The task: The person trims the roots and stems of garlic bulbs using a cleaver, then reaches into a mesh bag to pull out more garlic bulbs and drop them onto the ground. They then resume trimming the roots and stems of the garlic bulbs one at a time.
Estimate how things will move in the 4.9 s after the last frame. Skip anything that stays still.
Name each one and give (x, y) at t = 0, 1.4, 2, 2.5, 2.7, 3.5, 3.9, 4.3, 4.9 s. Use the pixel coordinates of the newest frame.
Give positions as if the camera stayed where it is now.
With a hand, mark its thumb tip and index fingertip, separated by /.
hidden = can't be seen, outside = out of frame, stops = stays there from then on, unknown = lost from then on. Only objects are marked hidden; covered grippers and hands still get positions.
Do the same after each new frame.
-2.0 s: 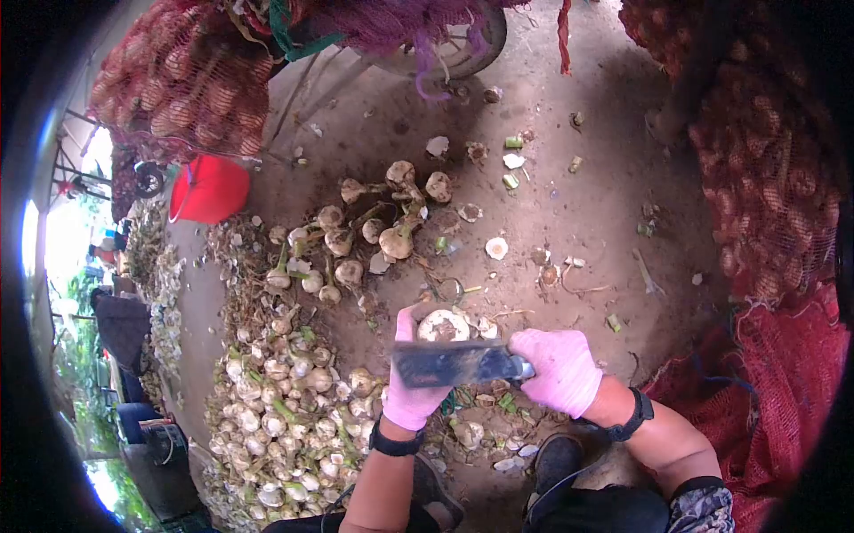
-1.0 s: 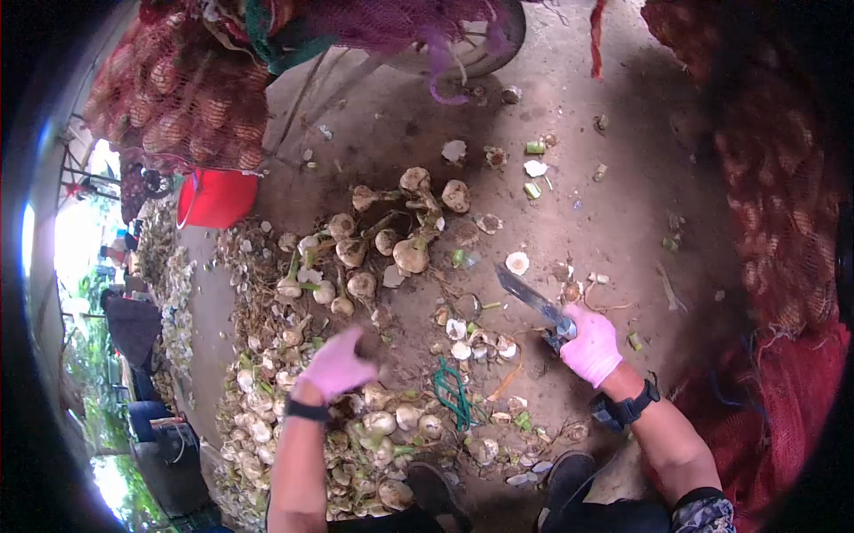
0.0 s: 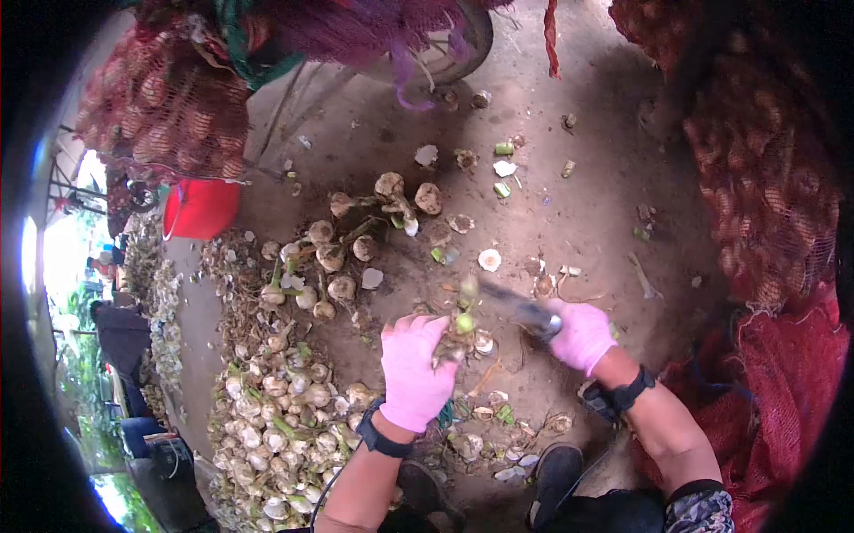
cleaver: (507, 301) (442, 413) (506, 306) (503, 305) (461, 328) (477, 333) (446, 383) (432, 419) (457, 369)
garlic bulb: (451, 344) (444, 367) (338, 411) hidden hidden hidden hidden hidden hidden
garlic bulb: (342, 288) (342, 288) (342, 288) (378, 295) (412, 321) (443, 385) (421, 362) (439, 376) (387, 357)
left hand: (454, 353)/(447, 322) (479, 385)/(445, 344) (340, 426)/(340, 392) (389, 312)/(365, 285) (424, 343)/(410, 303) (479, 403)/(445, 360) (462, 394)/(425, 342) (473, 396)/(434, 352) (416, 368)/(406, 349)
right hand: (553, 332)/(550, 320) (510, 395)/(502, 377) (537, 337)/(539, 329) (528, 344)/(534, 335) (510, 353)/(514, 342) (523, 350)/(522, 344) (510, 388)/(504, 375) (503, 402)/(494, 385) (513, 382)/(506, 368)

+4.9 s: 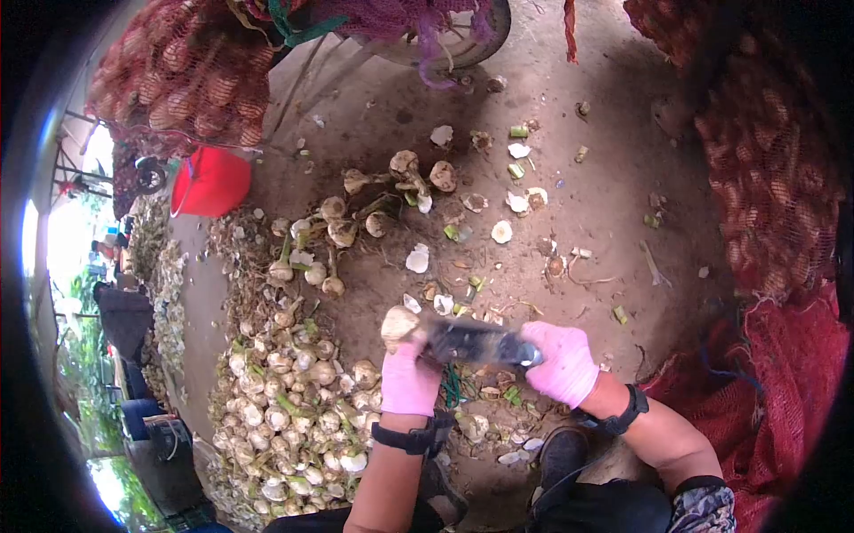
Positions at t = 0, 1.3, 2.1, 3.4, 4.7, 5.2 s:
cleaver: (470, 342) (505, 292) (495, 319) (519, 276) (554, 218) (553, 213)
garlic bulb: (332, 285) (332, 289) (441, 319) (425, 334) hidden hidden
garlic bulb: (354, 180) (354, 180) (354, 180) (354, 180) (347, 173) (407, 251)
left hand: (429, 339)/(419, 320) (349, 288)/(330, 288) (466, 335)/(433, 301) (450, 355)/(426, 326) (363, 195)/(352, 165) (417, 268)/(395, 231)
right hand: (526, 357)/(519, 343) (525, 336)/(534, 330) (533, 351)/(535, 341) (553, 309)/(552, 297) (541, 270)/(551, 272) (540, 262)/(549, 265)

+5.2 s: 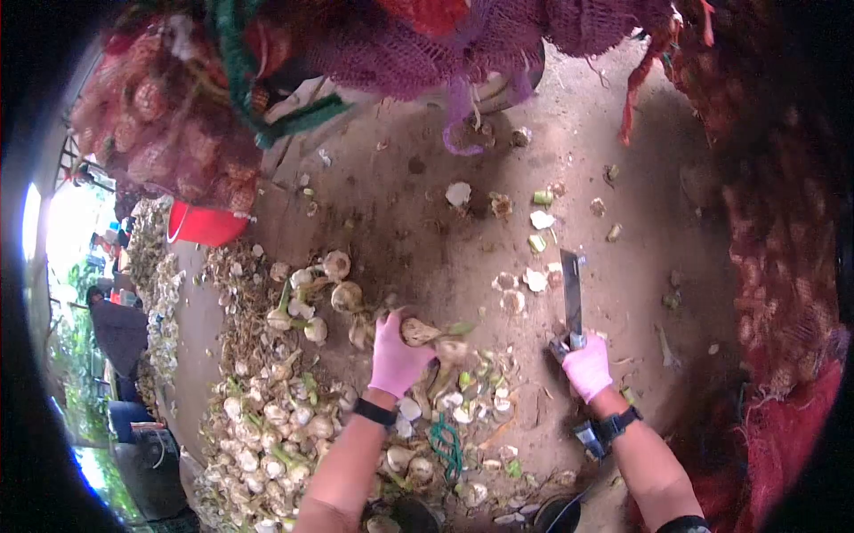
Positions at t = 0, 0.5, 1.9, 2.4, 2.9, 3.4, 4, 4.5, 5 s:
cleaver: (572, 293) (484, 425) (462, 481) (521, 391) (460, 464) (523, 381) (503, 395) (444, 481) (550, 367)
garlic bulb: (411, 372) (411, 372) (411, 372) (411, 372) (411, 372) (411, 372) (431, 396) (460, 447) (476, 486)
garlic bulb: (416, 330) (445, 428) (474, 457) (462, 458) (351, 460) (284, 451) hidden hidden hidden
left hand: (425, 348)/(404, 307) (472, 433)/(458, 408) (503, 470)/(465, 437) (491, 469)/(459, 435) (428, 444)/(452, 432) (291, 450)/(268, 447) (439, 416)/(419, 380) (484, 469)/(452, 429) (504, 494)/(468, 458)
right hand: (553, 345)/(563, 347) (523, 452)/(523, 440) (523, 474)/(520, 464) (563, 420)/(558, 409) (519, 467)/(514, 454) (553, 418)/(554, 404) (535, 439)/(540, 427) (519, 485)/(511, 469) (575, 412)/(573, 399)

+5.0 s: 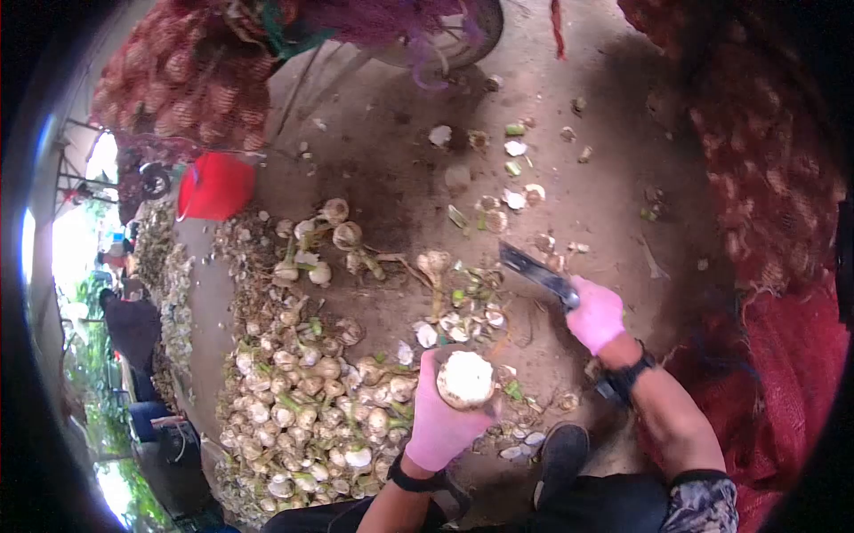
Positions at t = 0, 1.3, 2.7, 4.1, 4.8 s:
cleaver: (532, 270) (517, 277) (447, 383) (506, 277) (438, 349)
garlic bulb: (432, 264) (432, 264) (453, 342) hidden hidden
garlic bulb: (355, 263) (355, 263) (355, 263) (355, 263) (444, 322)
left hand: (494, 387)/(454, 347) (408, 312)/(380, 295) (486, 368)/(453, 326) (395, 329)/(368, 317) (468, 345)/(440, 310)
right hand: (563, 315)/(560, 303) (545, 319)/(547, 307) (515, 362)/(506, 346) (537, 322)/(537, 309) (506, 362)/(498, 345)

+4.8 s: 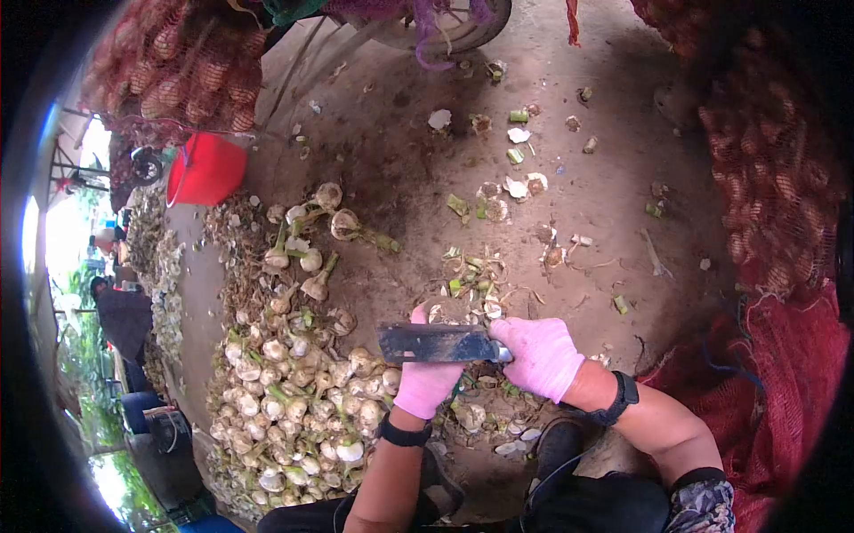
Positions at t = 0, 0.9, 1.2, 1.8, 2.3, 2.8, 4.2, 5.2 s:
cleaver: (435, 344) (495, 286) (447, 349) (441, 342) (478, 270) (474, 246) (449, 352) (461, 309)
garlic bulb: (344, 224) (344, 224) (344, 224) (344, 224) (344, 224) (342, 217) (438, 316) (389, 319)
garlic bulb: (443, 317) (428, 329) (398, 329) (389, 325) (284, 357) hidden hidden hidden
left hand: (466, 341)/(438, 303) (460, 340)/(428, 309) (409, 333)/(433, 324) (389, 324)/(414, 315) (283, 361)/(283, 352) (366, 232)/(328, 223) (479, 363)/(438, 308) (380, 322)/(397, 311)
right hand: (506, 359)/(499, 341) (541, 326)/(535, 311) (510, 357)/(500, 340) (498, 343)/(489, 329) (517, 296)/(516, 286) (491, 283)/(501, 273) (505, 329)/(501, 315) (505, 315)/(498, 302)

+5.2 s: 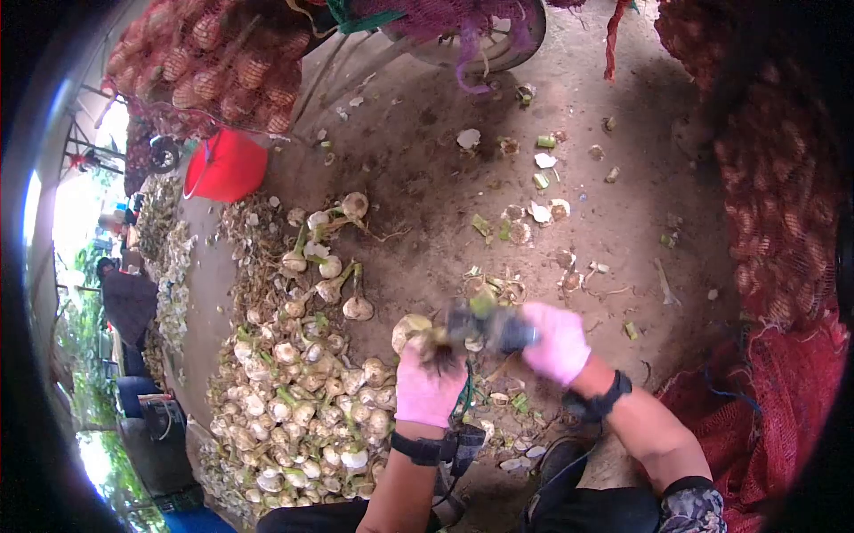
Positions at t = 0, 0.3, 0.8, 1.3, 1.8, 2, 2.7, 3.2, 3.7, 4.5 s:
cleaver: (483, 328) (502, 290) (511, 289) (486, 289) (481, 284) (486, 277) (467, 357) (484, 348) (518, 343) (472, 355)
garlic bulb: (414, 333) (247, 382) hidden hidden hidden hidden hidden hidden hidden hidden
garlic bulb: (330, 266) (330, 266) (330, 266) (330, 266) (329, 350) (349, 338) (454, 335) (450, 334) (447, 333) (454, 372)
garlic bulb: (328, 290) (328, 290) (328, 290) (330, 291) (373, 345) stops
left hand: (404, 335)/(422, 325) (253, 368)/(254, 360) (371, 328)/(352, 300) (341, 285)/(310, 257) (334, 366)/(327, 340) (365, 347)/(357, 337) (490, 364)/(483, 345) (472, 356)/(463, 334) (433, 341)/(421, 326) (492, 381)/(467, 337)
right hand: (525, 335)/(519, 323) (537, 329)/(536, 316) (532, 331)/(534, 322) (501, 324)/(511, 317) (500, 320)/(513, 313) (499, 324)/(507, 316) (531, 379)/(520, 363) (543, 368)/(535, 354) (525, 381)/(533, 375) (530, 381)/(520, 364)

